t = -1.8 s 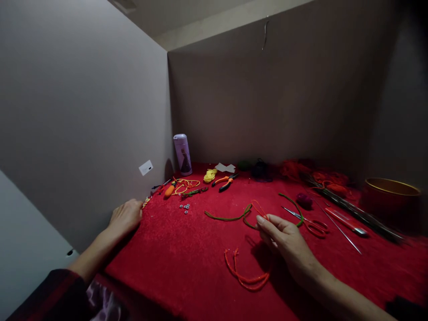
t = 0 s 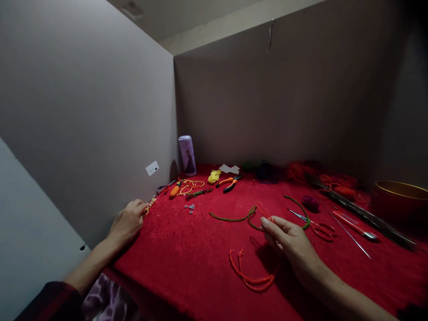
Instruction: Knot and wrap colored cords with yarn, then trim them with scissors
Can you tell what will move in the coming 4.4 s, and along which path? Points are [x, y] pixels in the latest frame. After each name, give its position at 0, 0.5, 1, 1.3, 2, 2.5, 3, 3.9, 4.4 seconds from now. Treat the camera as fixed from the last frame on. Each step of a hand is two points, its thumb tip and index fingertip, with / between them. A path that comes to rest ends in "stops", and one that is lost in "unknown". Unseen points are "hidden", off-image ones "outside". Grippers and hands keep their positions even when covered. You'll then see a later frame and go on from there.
red cord: [258, 284] [258, 284] [259, 282] [260, 283] [260, 279] [259, 281] [259, 282] [252, 214] [255, 216]
left hand: [145, 209]/[150, 208] [150, 207]/[151, 211] [154, 201]/[155, 206] [154, 199]/[155, 205] [267, 195]/[263, 207] [263, 204]/[260, 213] [264, 209]/[267, 211] [249, 193]/[240, 201] [249, 194]/[242, 202]
right hand: [260, 218]/[266, 233] [260, 217]/[266, 232] [261, 216]/[266, 232] [260, 216]/[265, 230] [262, 214]/[259, 227] [264, 211]/[257, 227] [266, 210]/[261, 225] [262, 217]/[259, 233] [263, 219]/[262, 234]

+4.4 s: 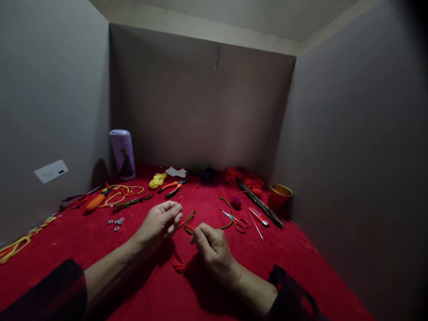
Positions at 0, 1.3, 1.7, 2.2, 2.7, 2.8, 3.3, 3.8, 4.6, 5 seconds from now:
red cord: [188, 228] [190, 220] [189, 220] [184, 223] [185, 225] [184, 230] [176, 201] [165, 203] [159, 203] [162, 201]
left hand: [185, 205]/[178, 213] [180, 202]/[176, 204] [181, 201]/[177, 203] [176, 203]/[173, 205] [179, 202]/[173, 208] [177, 199]/[171, 205] [139, 181]/[136, 184] [124, 178]/[122, 181] [115, 174]/[111, 176] [118, 174]/[114, 175]
right hand: [195, 231]/[193, 246] [200, 227]/[197, 241] [200, 227]/[197, 241] [195, 231]/[194, 243] [196, 239]/[197, 248] [195, 244]/[196, 255] [214, 206]/[210, 220] [203, 220]/[200, 227] [206, 225]/[203, 233] [203, 219]/[203, 230]

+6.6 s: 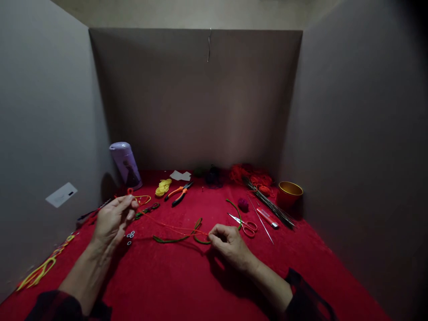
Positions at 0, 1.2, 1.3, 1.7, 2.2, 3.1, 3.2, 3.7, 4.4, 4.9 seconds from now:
red cord: [171, 227] [161, 232] [162, 232] [163, 233] stops
left hand: [136, 198]/[135, 201] [202, 239]/[206, 242] [203, 239]/[205, 243] [202, 238]/[203, 245] [203, 237]/[203, 246] [204, 237]/[205, 242] [203, 237]/[204, 243] [203, 236]/[205, 243] [202, 238]/[203, 246] [202, 243]/[206, 247]

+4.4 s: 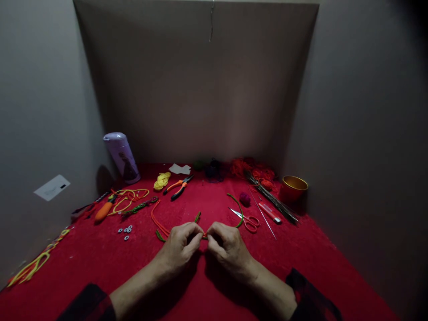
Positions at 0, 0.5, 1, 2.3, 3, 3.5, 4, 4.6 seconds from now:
red cord: [163, 228] [163, 229] [164, 230] [164, 230] [207, 216] [190, 204] [186, 202] [185, 204]
left hand: [202, 233]/[203, 241] [203, 238]/[206, 242] [202, 239]/[201, 248] [202, 236]/[204, 244] [181, 225]/[186, 227] [141, 203]/[144, 205] [131, 193]/[125, 199] [128, 199]/[124, 198]
right hand: [211, 237]/[210, 243] [210, 238]/[210, 244] [210, 242]/[209, 247] [210, 239]/[208, 243] [230, 212]/[229, 219] [238, 207]/[236, 212] stops

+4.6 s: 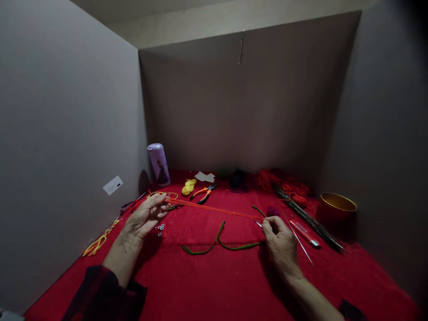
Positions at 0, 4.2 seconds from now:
right hand: [264, 221]/[263, 226] [345, 213]/[331, 206]

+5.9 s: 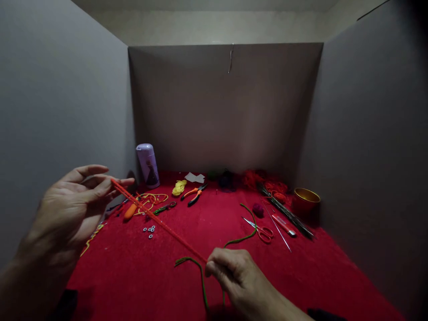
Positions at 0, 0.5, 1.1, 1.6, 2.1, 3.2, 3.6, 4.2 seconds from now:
red cord: [164, 226] [150, 223] [133, 232] [133, 267] [144, 238] [144, 238] [144, 238] hidden
long green cord: [203, 290] [203, 290] [203, 290] [203, 290] [203, 290] [242, 245] [219, 230] [205, 214]
right hand: [207, 263]/[211, 283] [206, 267]/[209, 285] [156, 316]/[162, 299] [237, 241]/[228, 240] [235, 243]/[227, 244] [250, 225]/[248, 224] stops

